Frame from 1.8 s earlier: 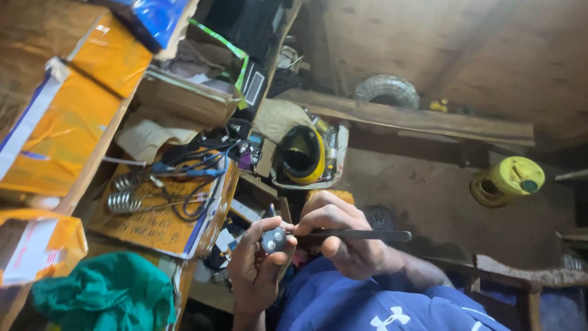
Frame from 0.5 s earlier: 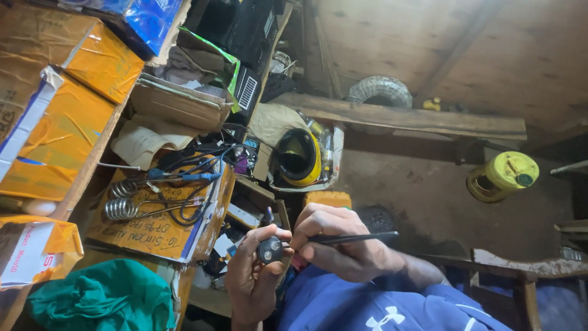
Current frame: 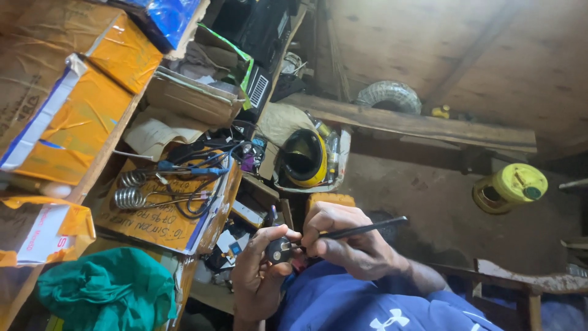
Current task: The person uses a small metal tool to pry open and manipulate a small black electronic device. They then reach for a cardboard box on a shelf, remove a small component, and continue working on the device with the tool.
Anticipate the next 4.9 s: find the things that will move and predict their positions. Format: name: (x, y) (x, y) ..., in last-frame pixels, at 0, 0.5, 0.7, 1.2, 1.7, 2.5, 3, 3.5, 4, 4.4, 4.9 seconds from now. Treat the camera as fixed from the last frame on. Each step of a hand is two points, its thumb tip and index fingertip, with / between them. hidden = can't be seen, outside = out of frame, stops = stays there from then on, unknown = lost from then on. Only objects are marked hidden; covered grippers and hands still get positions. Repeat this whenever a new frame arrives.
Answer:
small round black device: (279, 250) (275, 250) (274, 250) (270, 248) (256, 254) (255, 248) (257, 249) (257, 254) (257, 254) (261, 249) (264, 253)
metal tweezers: (351, 232) (345, 237) (346, 238) (359, 242) (338, 248) (337, 244) (338, 254) (336, 259) (335, 256) (342, 246) (343, 243)
small purple-tipped screwdriver: (274, 216) (270, 216) (270, 216) (258, 219) (235, 230) (232, 224) (229, 227) (229, 231) (231, 229) (238, 227) (239, 230)
left hand: (285, 268)/(284, 230) (281, 267)/(279, 230) (280, 267)/(279, 232) (278, 264)/(271, 230) (270, 266)/(257, 234) (271, 260)/(258, 228) (271, 266)/(260, 225) (270, 270)/(261, 231) (272, 269)/(263, 233) (283, 256)/(263, 230) (289, 255)/(261, 237)
right hand: (317, 246)/(307, 247) (315, 252)/(302, 245) (314, 254)/(303, 246) (323, 259)/(321, 235) (310, 260)/(309, 237) (305, 256)/(306, 233) (304, 264)/(305, 246) (302, 264)/(305, 248) (299, 264)/(303, 247) (318, 257)/(313, 239) (313, 254)/(310, 236)

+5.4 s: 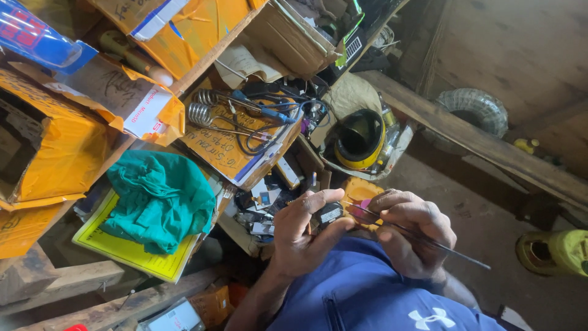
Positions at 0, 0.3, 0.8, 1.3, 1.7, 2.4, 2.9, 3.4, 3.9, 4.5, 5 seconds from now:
small round black device: (330, 213) (320, 210) (325, 209) (317, 204) (319, 204) (327, 206) (328, 204) (335, 202) (328, 200) (339, 212) (360, 221)
metal tweezers: (418, 236) (403, 247) (402, 245) (393, 243) (394, 243) (397, 245) (402, 245) (405, 246) (417, 233) (376, 229) (407, 249)
small purple-tipped screwdriver: (314, 181) (325, 182) (331, 183) (325, 181) (328, 181) (332, 180) (336, 180) (339, 180) (339, 182) (343, 184) (351, 183)
left hand: (351, 223)/(337, 192) (337, 219)/(318, 197) (334, 217)/(330, 201) (326, 209)/(323, 193) (329, 209)/(326, 195) (336, 211)/(333, 197) (335, 210)/(332, 196) (343, 208)/(339, 194) (328, 205)/(335, 193) (339, 218)/(334, 221) (360, 227)/(359, 222)
right hand: (383, 233)/(386, 216) (363, 239)/(367, 226) (365, 237)/(372, 224) (358, 233)/(365, 219) (360, 235)/(366, 218) (364, 233)/(367, 219) (369, 234)/(371, 222) (372, 231)/(380, 221) (406, 229)/(387, 210) (351, 213)/(352, 213) (381, 237)/(376, 224)

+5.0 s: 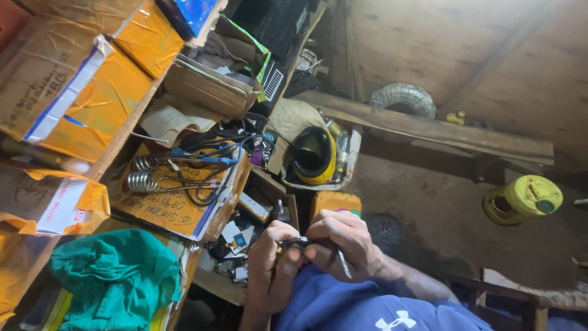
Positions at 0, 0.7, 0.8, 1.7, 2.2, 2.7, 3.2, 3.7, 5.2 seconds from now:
small round black device: (294, 243) (307, 247) (308, 250) (314, 247) (310, 243) (304, 234) (303, 241) (306, 247) (292, 241)
metal tweezers: (339, 256) (345, 263) (349, 265) (350, 254) (344, 253) (341, 249) (343, 250) (342, 246) (325, 240)
small purple-tipped screwdriver: (278, 210) (282, 211) (282, 210) (291, 209) (304, 207) (295, 207) (294, 209) (295, 211) (285, 210)
left hand: (293, 249)/(298, 243) (304, 255)/(308, 256) (305, 258)/(308, 260) (319, 266)/(313, 229) (311, 260)/(306, 226) (307, 249)/(300, 219) (297, 248)/(297, 245) (304, 258)/(302, 251) (290, 246)/(287, 243)
right hand: (310, 253)/(310, 240) (316, 254)/(318, 248) (318, 259)/(319, 251) (327, 252)/(327, 246) (327, 251)/(324, 242) (315, 240)/(317, 234) (317, 248)/(313, 240) (319, 248)/(317, 250) (302, 248)/(302, 240)

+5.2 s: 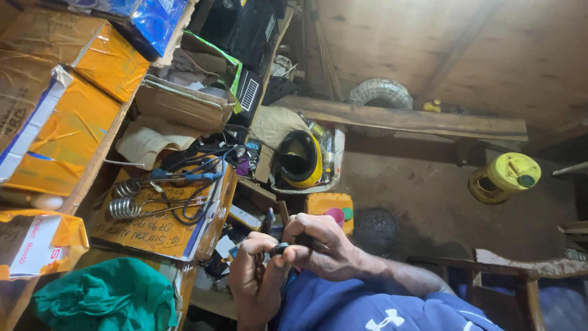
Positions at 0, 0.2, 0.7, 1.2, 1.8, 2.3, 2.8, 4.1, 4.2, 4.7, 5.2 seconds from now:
small round black device: (280, 249) (281, 250) (283, 256) (284, 249) (288, 259) (284, 261) (280, 265) (276, 270) (273, 270) (274, 264) (280, 258)
metal tweezers: (312, 245) (312, 244) (313, 247) (316, 249) (310, 266) (310, 278) (308, 265) (303, 285) (300, 284) (304, 282) (311, 279)
small purple-tipped screwdriver: (270, 219) (270, 219) (273, 219) (280, 218) (284, 216) (281, 214) (264, 218) (259, 224) (258, 225) (260, 227) (262, 230)
left hand: (279, 254)/(276, 252) (280, 256)/(276, 253) (286, 269)/(286, 260) (292, 265)/(272, 239) (289, 269)/(280, 266) (273, 259)/(283, 268) (261, 264)/(283, 255) (265, 272)/(281, 244) (260, 268)/(283, 247) (259, 263)/(285, 234) (270, 258)/(293, 238)
right hand: (289, 255)/(289, 247) (289, 256)/(287, 247) (287, 250)/(296, 255) (299, 252)/(295, 242) (295, 269)/(302, 255) (287, 273)/(265, 240) (277, 270)/(266, 244) (276, 294)/(250, 256) (273, 295)/(248, 254) (273, 293)/(254, 247) (281, 288)/(262, 244)

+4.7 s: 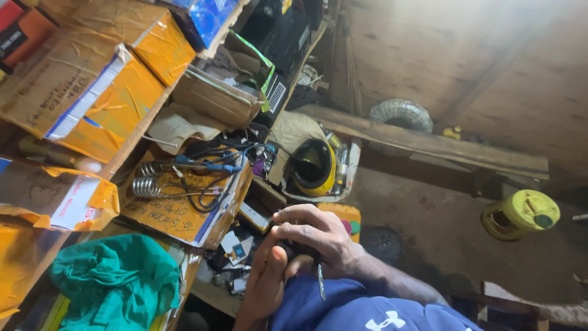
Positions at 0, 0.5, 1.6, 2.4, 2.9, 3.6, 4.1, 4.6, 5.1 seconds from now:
metal tweezers: (320, 269) (327, 267) (325, 266) (324, 254) (319, 259) (333, 270) (324, 267) (327, 254) (322, 252)
left hand: (276, 247)/(301, 226) (286, 246)/(308, 232) (285, 247)/(305, 230) (285, 241)/(298, 255) (285, 250)/(296, 250) (290, 251)/(299, 235) (281, 248)/(303, 246) (283, 238)/(306, 228) (281, 236)/(300, 232)
right hand: (289, 274)/(275, 230) (299, 270)/(283, 229) (295, 266)/(276, 234) (296, 254)/(276, 230) (293, 261)/(269, 239) (300, 270)/(288, 231) (293, 268)/(278, 235) (295, 264)/(282, 225) (293, 249)/(274, 224)

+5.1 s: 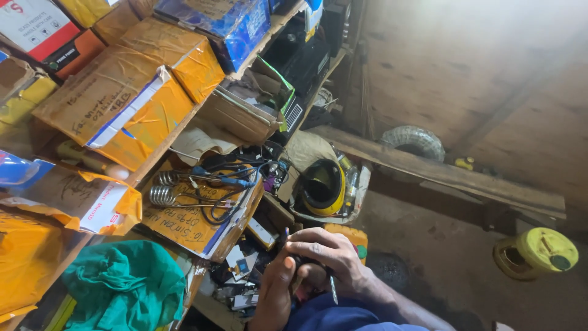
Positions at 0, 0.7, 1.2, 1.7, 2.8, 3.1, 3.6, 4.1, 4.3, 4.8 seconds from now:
small round black device: (296, 262) (286, 247) (288, 259) (284, 259) (322, 250) (324, 258) (324, 263) (314, 253) (313, 254) (306, 262)
metal tweezers: (331, 279) (330, 276) (328, 283) (350, 285) (361, 274) (360, 277) (361, 277) (358, 274) (359, 282) (346, 286)
small purple-tipped screwdriver: (287, 234) hidden hidden (257, 242) (296, 232) (297, 235) (297, 237) (296, 232) (296, 232) (293, 236)
left hand: (290, 257)/(309, 255) (287, 254)/(292, 230) (288, 261)/(287, 231) (293, 269)/(276, 230) (322, 266)/(326, 236) (326, 271)/(328, 248) (328, 277)/(333, 258) (322, 265)/(314, 239) (317, 263)/(316, 242) (307, 266)/(312, 250)
right hand: (303, 273)/(285, 245) (295, 263)/(289, 247) (291, 273)/(282, 251) (312, 261)/(306, 247) (328, 253)/(323, 239) (326, 258)/(322, 238) (327, 257)/(322, 244) (327, 253)/(322, 242) (333, 255)/(317, 243) (311, 268)/(310, 251)

